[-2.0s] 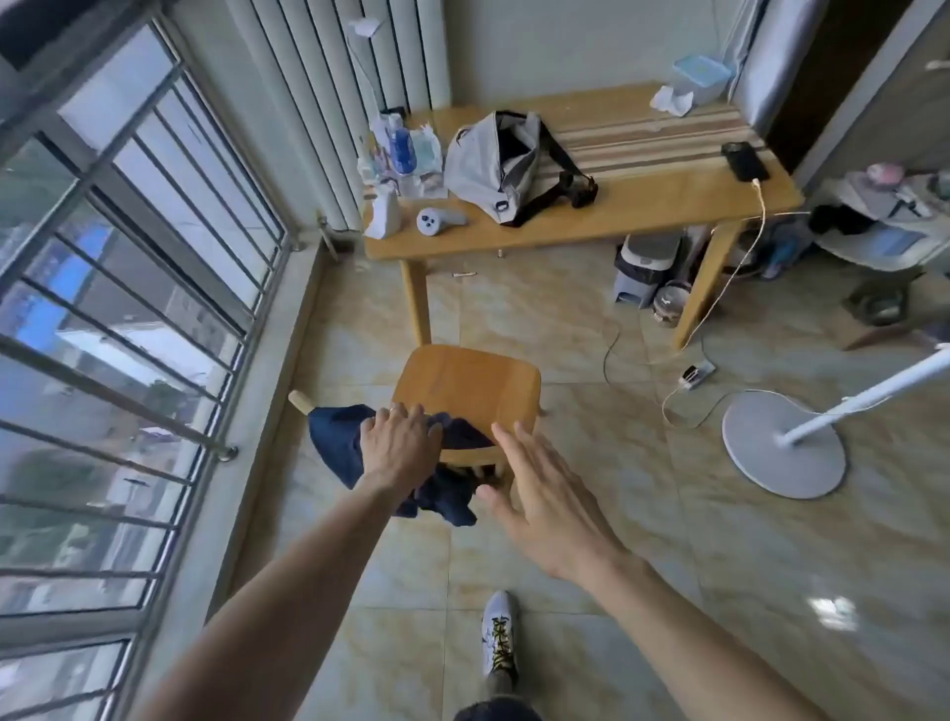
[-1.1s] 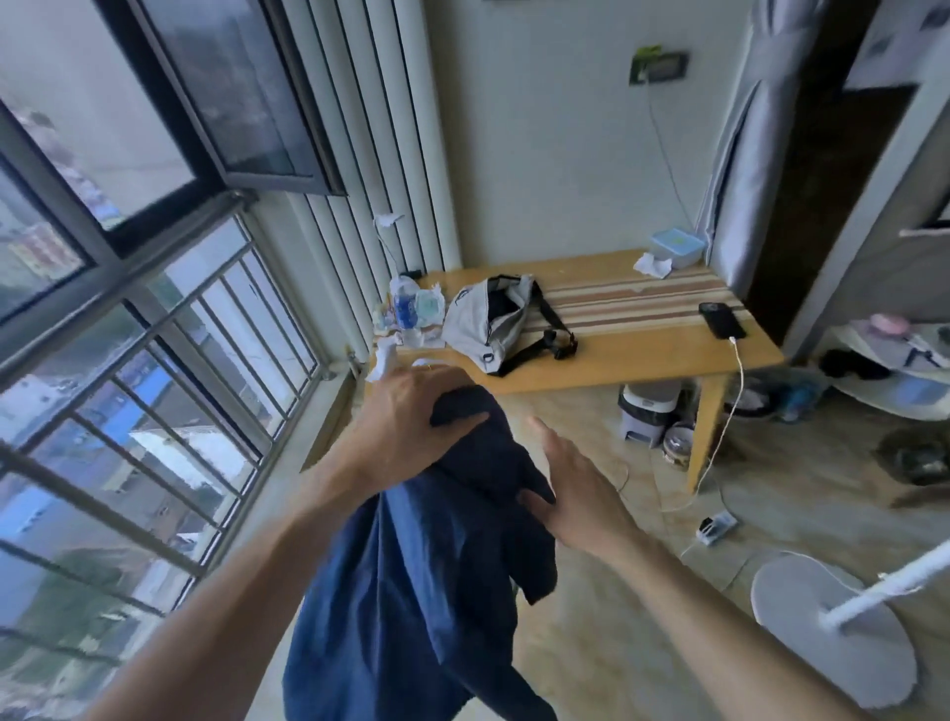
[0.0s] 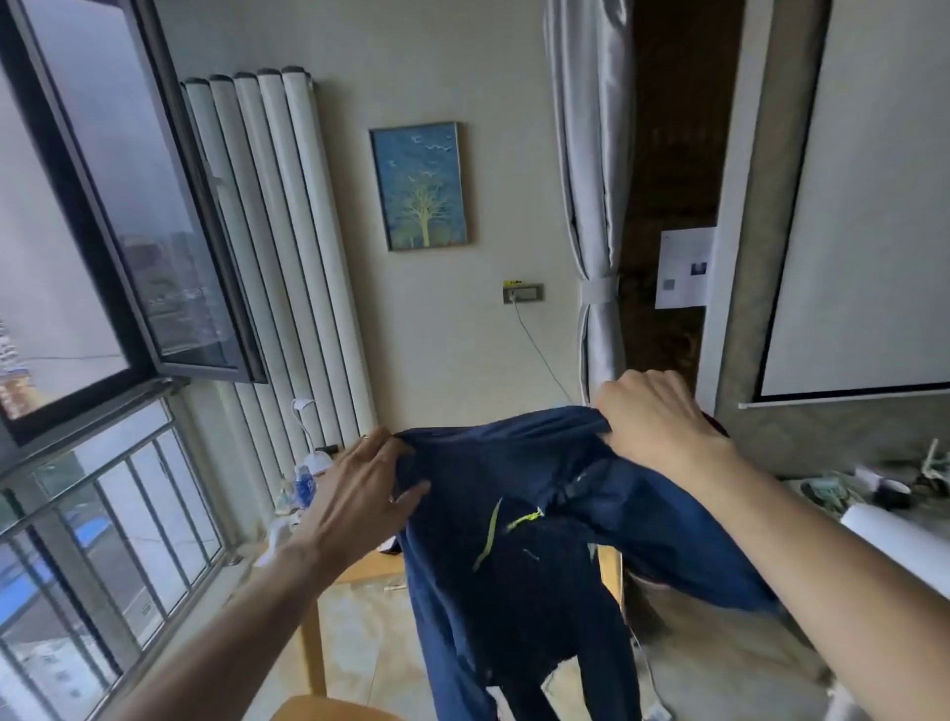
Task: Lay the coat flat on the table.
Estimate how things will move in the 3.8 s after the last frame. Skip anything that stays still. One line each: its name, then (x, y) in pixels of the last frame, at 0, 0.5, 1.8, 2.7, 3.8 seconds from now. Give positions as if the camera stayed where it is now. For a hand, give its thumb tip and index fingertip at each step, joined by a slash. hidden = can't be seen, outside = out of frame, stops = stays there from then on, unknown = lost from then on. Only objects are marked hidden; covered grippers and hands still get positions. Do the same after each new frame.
navy blue hooded jacket: (520, 543) (521, 539) (466, 430) (468, 468) (483, 490)
left hand: (415, 477)/(409, 461) (394, 477)/(432, 419) (402, 407)/(415, 388) (406, 456)/(414, 449) (455, 501)/(451, 493)
right hand: (597, 415)/(605, 402) (631, 361)/(627, 325) (492, 364)/(497, 332) (520, 458)/(529, 454) (522, 500)/(526, 490)

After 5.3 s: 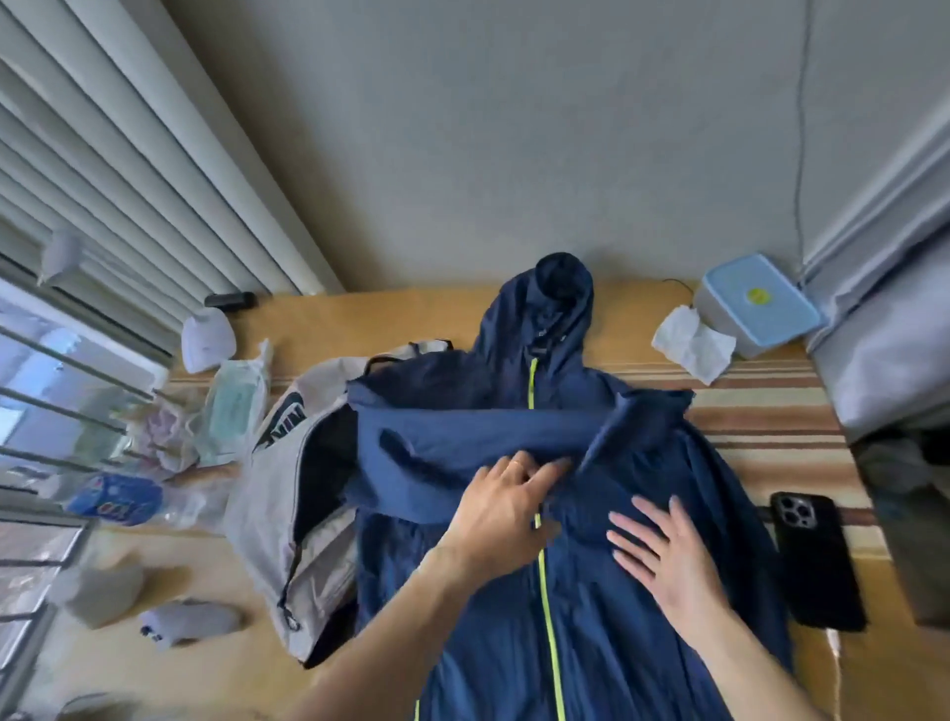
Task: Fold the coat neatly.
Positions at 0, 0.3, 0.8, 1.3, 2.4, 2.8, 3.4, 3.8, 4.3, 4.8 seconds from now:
navy blue hooded jacket: (534, 513) (544, 519) (544, 511) (539, 512) (590, 509) (536, 499) (522, 494) (525, 485) (536, 513) (534, 523)
left hand: (551, 519)/(557, 469) (471, 517)/(470, 466) (443, 474)/(430, 431) (591, 573)/(590, 536) (567, 365)/(577, 368) (419, 454)/(419, 430) (393, 444)/(385, 447) (369, 413)/(366, 407) (452, 483)/(442, 443) (472, 664)/(476, 597)
right hand: (665, 501)/(629, 504) (674, 452)/(666, 467) (726, 488)/(741, 473) (765, 598)/(800, 612) (736, 419)/(760, 377) (650, 504)/(653, 462) (694, 528)/(662, 511) (642, 462)/(657, 451) (617, 477)/(638, 440) (625, 703)/(632, 643)

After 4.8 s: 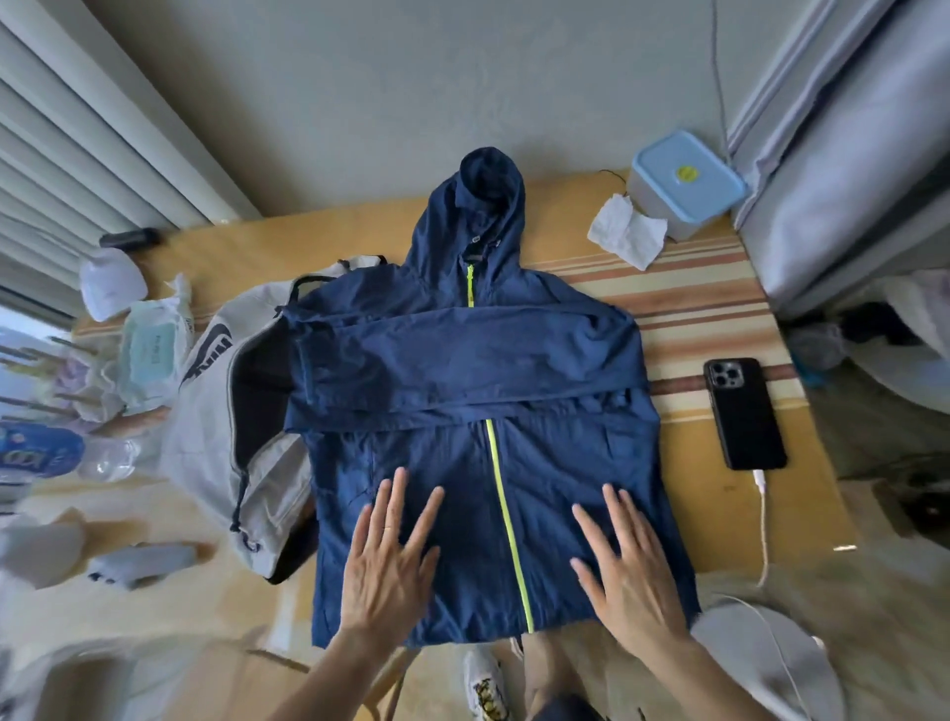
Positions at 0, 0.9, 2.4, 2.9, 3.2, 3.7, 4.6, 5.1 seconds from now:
navy blue hooded jacket: (482, 416) (485, 520) (516, 392) (507, 393) (492, 383) (498, 412) (625, 395) (610, 414)
left hand: (433, 550)/(430, 490) (293, 663)/(285, 657) (351, 426)/(331, 421) (355, 450)/(320, 449) (359, 449)/(337, 470) (362, 441)/(356, 432) (711, 424)/(700, 378) (562, 425)/(532, 374)
right hand: (578, 559)/(582, 509) (734, 632)/(741, 632) (642, 370)/(661, 374) (506, 204)/(534, 179) (514, 240)/(503, 225) (499, 465)/(513, 438) (732, 393)/(719, 391) (616, 455)/(636, 409)

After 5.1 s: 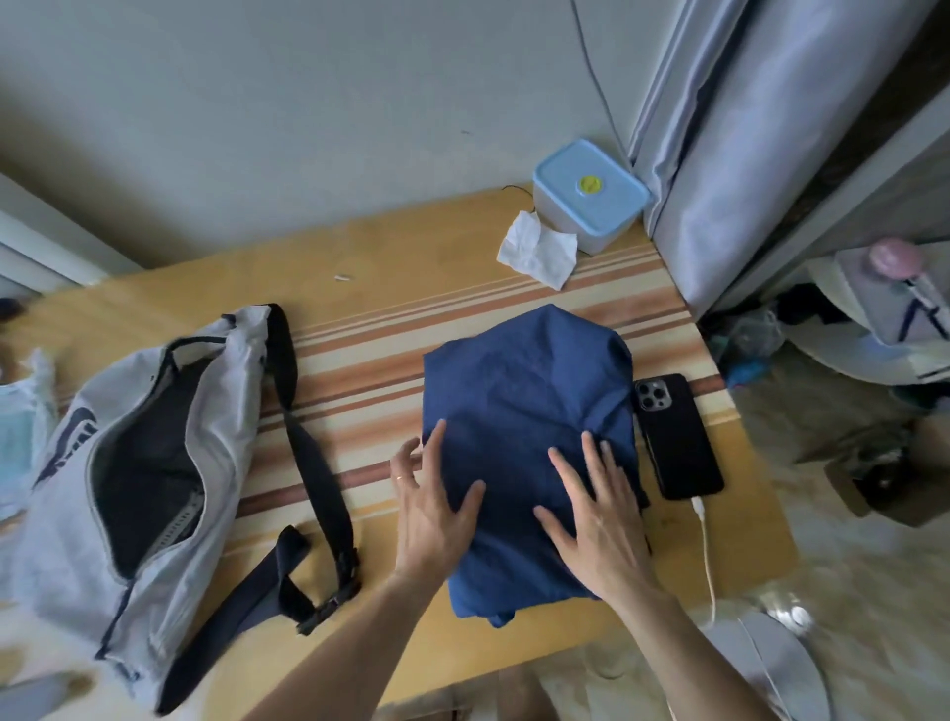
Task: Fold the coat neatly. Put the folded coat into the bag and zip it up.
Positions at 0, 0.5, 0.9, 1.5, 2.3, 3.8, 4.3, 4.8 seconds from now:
navy blue hooded jacket: (530, 461) (514, 484) (436, 521) (416, 577) (467, 497) (518, 497) (249, 450) (109, 473)
light grey Nike waist bag: (141, 483) (141, 483) (141, 483) (141, 483) (141, 483) (141, 483) (141, 483) (123, 477)
left hand: (478, 480)/(440, 426) (474, 510)/(474, 479) (385, 537)/(401, 504) (373, 560)/(359, 475) (412, 491)/(373, 471) (507, 486)/(479, 463) (211, 435)/(219, 440) (9, 547)/(28, 464)
right hand: (541, 505)/(560, 449) (579, 471)/(635, 427) (444, 585)/(398, 419) (423, 529)/(438, 505) (438, 526)/(450, 463) (516, 461)/(516, 421) (266, 437)/(309, 362) (121, 440)/(124, 406)

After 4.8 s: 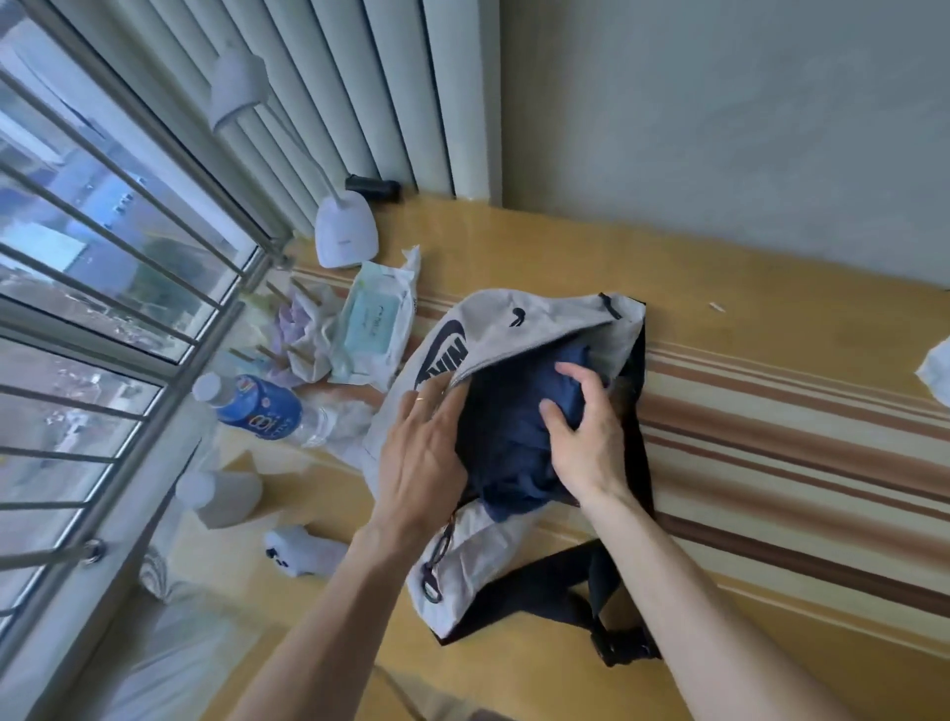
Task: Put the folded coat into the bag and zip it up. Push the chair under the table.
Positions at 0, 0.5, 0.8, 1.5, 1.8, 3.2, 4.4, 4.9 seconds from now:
light grey Nike waist bag: (490, 416) (483, 418) (475, 424) (462, 421) (463, 420) (479, 436) (388, 582) (388, 582)
wooden chair: (297, 684) (297, 684) (297, 684) (297, 684) (297, 684) (297, 684) (297, 684) outside
left hand: (431, 450)/(462, 381) (465, 495)/(499, 432) (468, 538)/(458, 491) (421, 565)/(415, 557) (428, 571)/(406, 528) (459, 526)/(451, 488) unknown
right hand: (545, 401)/(555, 368) (510, 451)/(518, 403) (547, 467)/(584, 462) (436, 565)/(419, 541) (428, 539)/(408, 538) (486, 488)/(504, 416) outside outside

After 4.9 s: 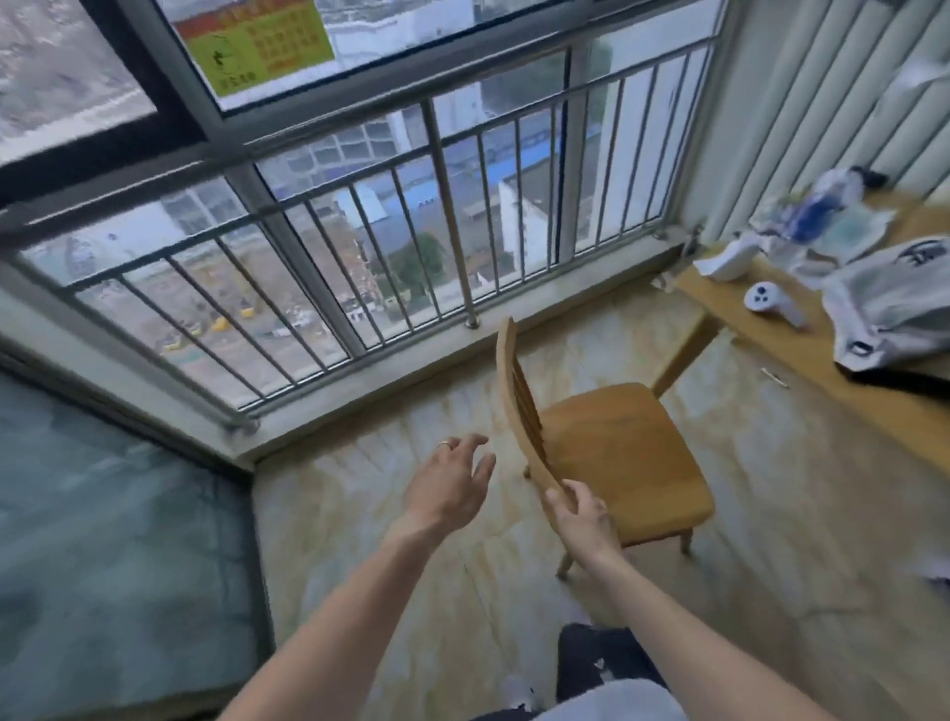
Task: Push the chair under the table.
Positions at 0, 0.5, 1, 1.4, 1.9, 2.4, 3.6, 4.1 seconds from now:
wooden chair: (594, 461) (581, 420) (553, 404) (539, 386) (565, 387) (641, 359) (898, 402) (909, 408)
left hand: (491, 452)/(484, 440) (522, 391)/(532, 380) (505, 382)/(509, 386) (504, 341)/(499, 324) (513, 361)/(508, 357) (623, 309)/(612, 307) (832, 364)/(831, 361) (836, 352)/(836, 357)
right hand: (552, 487)/(563, 481) (556, 448)/(558, 481) (549, 461)/(545, 484) (544, 452)/(568, 507) (551, 467)/(552, 460) (687, 402)/(692, 416) outside outside

